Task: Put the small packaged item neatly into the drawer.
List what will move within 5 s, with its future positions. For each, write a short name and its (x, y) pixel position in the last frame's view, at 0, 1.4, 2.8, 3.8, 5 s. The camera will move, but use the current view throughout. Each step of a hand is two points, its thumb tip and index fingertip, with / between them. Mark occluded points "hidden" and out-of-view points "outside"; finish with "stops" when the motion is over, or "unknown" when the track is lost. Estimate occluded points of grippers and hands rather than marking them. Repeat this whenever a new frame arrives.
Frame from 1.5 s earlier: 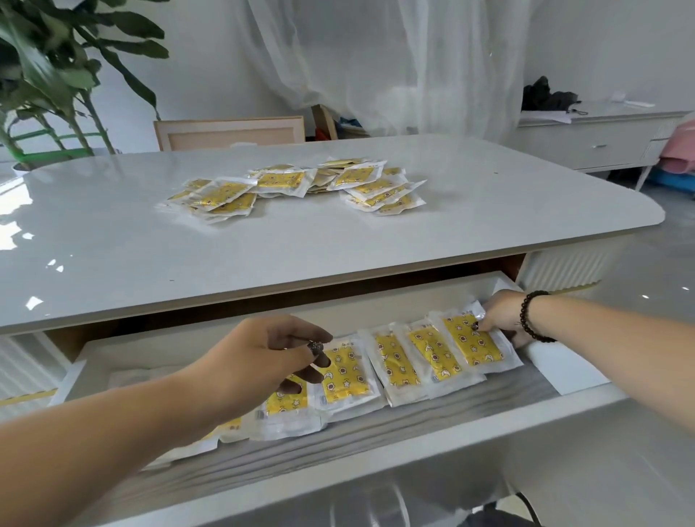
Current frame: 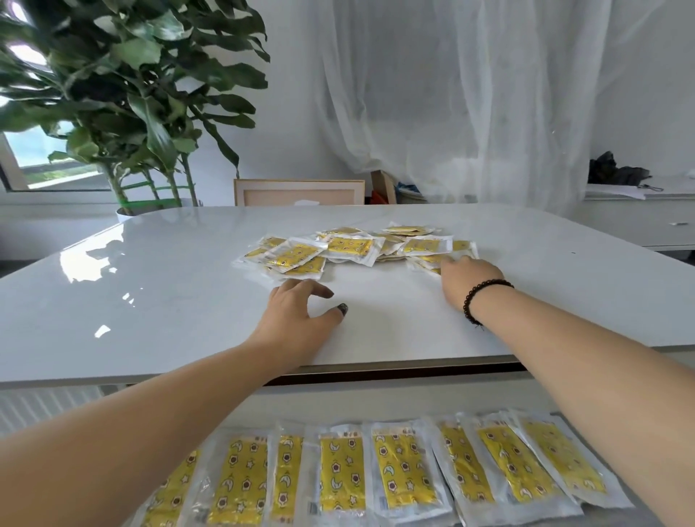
stack of yellow sachets: (440, 261) (314, 302) (112, 326) (276, 302) (129, 401)
left hand: (342, 303)/(334, 291) (267, 265)/(324, 306) (124, 310)/(157, 287) (205, 321)/(237, 310) (98, 273)/(202, 346)
right hand: (460, 274)/(450, 261) (344, 326)/(339, 335) (496, 178)/(477, 95) (357, 266)/(371, 313) (179, 369)/(171, 347)

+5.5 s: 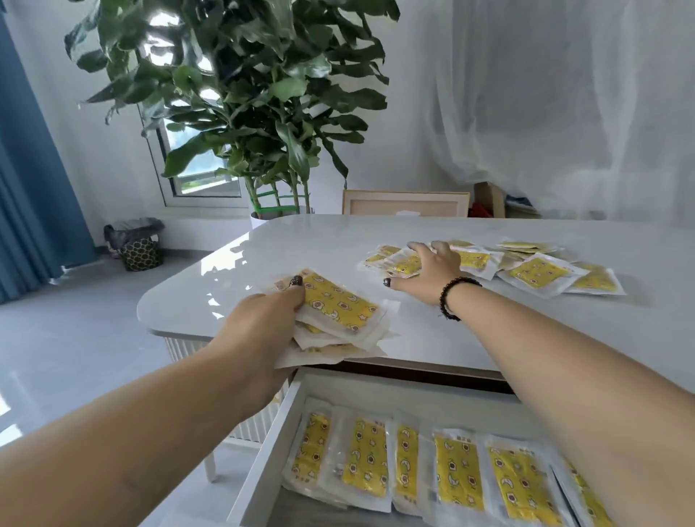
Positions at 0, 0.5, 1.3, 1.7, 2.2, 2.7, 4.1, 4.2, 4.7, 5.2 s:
stack of yellow sachets: (335, 310) (357, 318) (365, 370) (402, 428) (490, 496) (460, 441) (451, 467) (447, 467) (462, 454) (520, 490)
yellow patterned sachet: (406, 264) (404, 279) (482, 257) (474, 376) (515, 416) (581, 374) outside outside outside hidden
left hand: (307, 284)/(315, 308) (333, 284)/(329, 310) (328, 330)/(349, 355) (381, 287)/(445, 342) (473, 395)/(537, 397) (486, 428)/(486, 360) (438, 472)/(468, 416) (435, 471)/(464, 416) (451, 456)/(455, 334) (507, 462)/(406, 308)
right hand: (386, 279)/(407, 246) (412, 283)/(407, 279) (531, 262)/(502, 276) (514, 417)/(513, 399) (540, 400)/(536, 316) (595, 351)/(575, 346) outside outside outside outside/(492, 322)

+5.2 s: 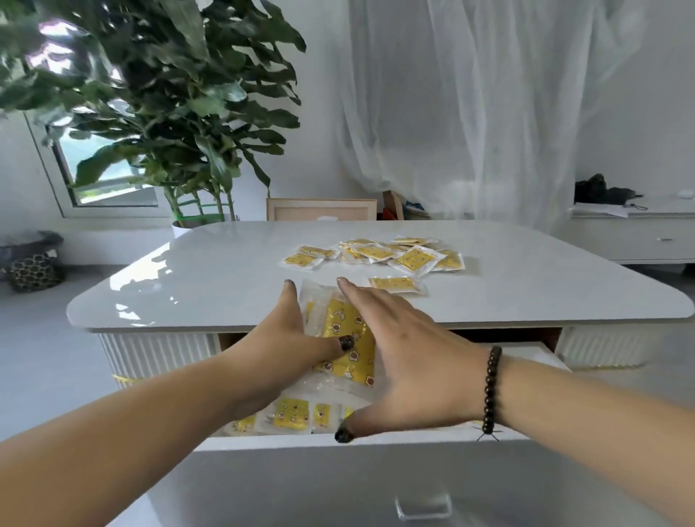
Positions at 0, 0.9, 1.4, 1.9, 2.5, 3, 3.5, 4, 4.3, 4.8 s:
stack of yellow sachets: (343, 343) (266, 365) (243, 357) (267, 391) (266, 399) stops
small yellow sachet: (337, 302) (337, 302) (337, 302) (337, 302) (337, 302) (337, 302) (337, 302) (337, 302) (339, 302) (320, 272)
yellow sachet with white edges: (376, 301) (376, 301) (376, 301) (376, 301) (376, 301) (376, 301) (376, 301) (376, 301) (360, 293) (365, 275)
left hand: (349, 345)/(301, 277) (253, 377)/(247, 286) (233, 364)/(236, 363) (252, 405)/(250, 402) (242, 399)/(238, 396) (264, 368)/(258, 359) (302, 345)/(290, 336) (315, 292)/(308, 299) (337, 298)/(319, 291) (315, 276)/(319, 271)
right hand: (336, 431)/(333, 271) (268, 312)/(266, 312) (264, 333)/(270, 342) (280, 375)/(297, 372) (281, 381)/(296, 373) (343, 373)/(353, 375) (415, 334)/(416, 331) (392, 291)/(397, 293) (366, 291)/(390, 284) (365, 272)/(376, 274)

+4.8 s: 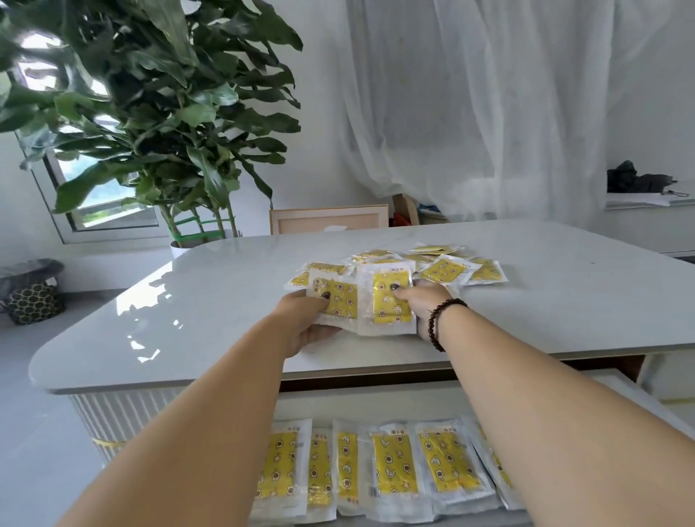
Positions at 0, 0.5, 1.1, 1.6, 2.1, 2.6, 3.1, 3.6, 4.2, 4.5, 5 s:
small yellow sachet: (335, 299) (308, 294) (310, 299) (314, 304) (333, 311) (328, 317) (328, 351) (352, 374) (308, 393) (319, 392) (334, 377)
yellow sachet with white edges: (390, 298) (356, 312) (321, 295) (321, 300) (340, 307) (334, 314) (334, 345) (357, 366) (314, 382) (323, 382) (339, 367)
flat yellow sachet: (423, 306) (423, 306) (423, 306) (416, 291) (413, 294) (427, 309) (417, 343) (394, 344) (383, 332) (408, 336) (383, 329)
square yellow sachet: (443, 272) (443, 272) (443, 272) (443, 272) (443, 272) (450, 294) (414, 296) (411, 327) (381, 323) (407, 328) (383, 319)
left hand: (329, 304)/(334, 297) (323, 302)/(323, 302) (324, 291)/(312, 293) (323, 291)/(306, 296) (343, 300)/(330, 301) (320, 315)/(319, 309) (317, 342)/(297, 294) (336, 359)/(352, 354) (293, 371)/(314, 361) (304, 369)/(324, 359) (316, 361)/(336, 348)
right hand: (390, 294)/(402, 294) (361, 332)/(363, 299) (393, 274)/(397, 260) (406, 299)/(428, 298) (413, 300)/(438, 286) (450, 331)/(444, 338) (451, 316)/(418, 293) (425, 374)/(417, 343) (421, 334)/(414, 331) (433, 341)/(433, 337) (421, 331)/(419, 340)

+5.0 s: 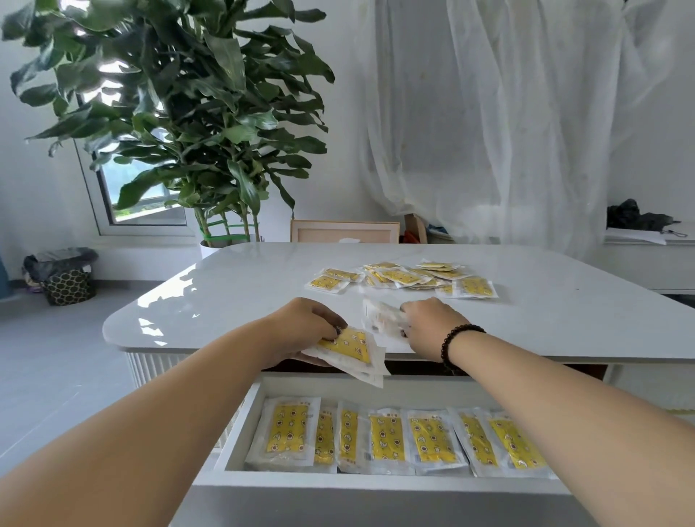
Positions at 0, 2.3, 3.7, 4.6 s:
small yellow sachet: (347, 350) (322, 363) (347, 301) (348, 299)
square yellow sachet: (387, 317) (347, 353) (397, 280) (406, 282)
left hand: (335, 337)/(350, 331) (308, 282)/(340, 335) (372, 306)/(346, 274) (365, 295)/(353, 262)
right hand: (416, 326)/(414, 332) (338, 351)/(349, 334) (376, 298)/(388, 276) (381, 291)/(396, 265)

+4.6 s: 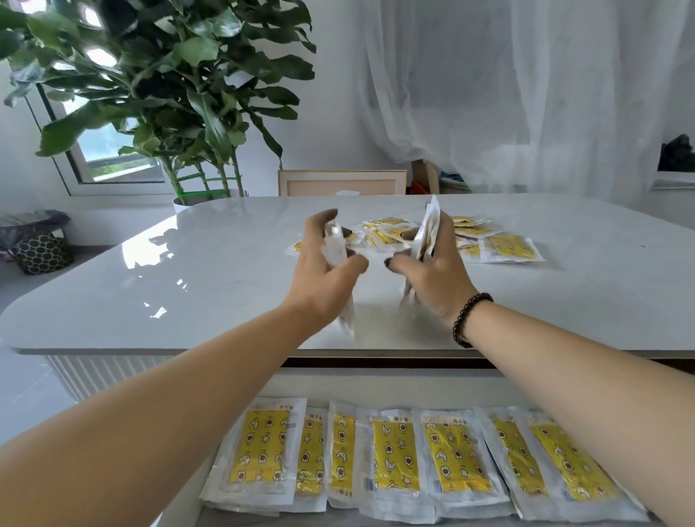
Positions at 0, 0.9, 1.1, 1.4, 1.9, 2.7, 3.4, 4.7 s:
small yellow sachet: (338, 272) (287, 392) (224, 439) (223, 515) (187, 475) (193, 494) (203, 491) (239, 389)
square yellow sachet: (425, 244) (406, 256) (369, 280) (376, 326) (327, 377) (310, 403) (325, 430) (313, 438)
left hand: (362, 265)/(344, 216) (360, 302)/(375, 316) (319, 313)/(342, 313) (310, 358)/(339, 353) (260, 366)/(271, 368) (270, 428)/(265, 421) (265, 441)/(267, 429) (229, 342)/(282, 314)
right hand: (386, 258)/(409, 220) (400, 217)/(380, 214) (348, 257)/(362, 246) (363, 310)/(366, 277) (308, 406)/(319, 376) (304, 440)/(330, 385) (324, 429)/(355, 402) (253, 401)/(242, 423)

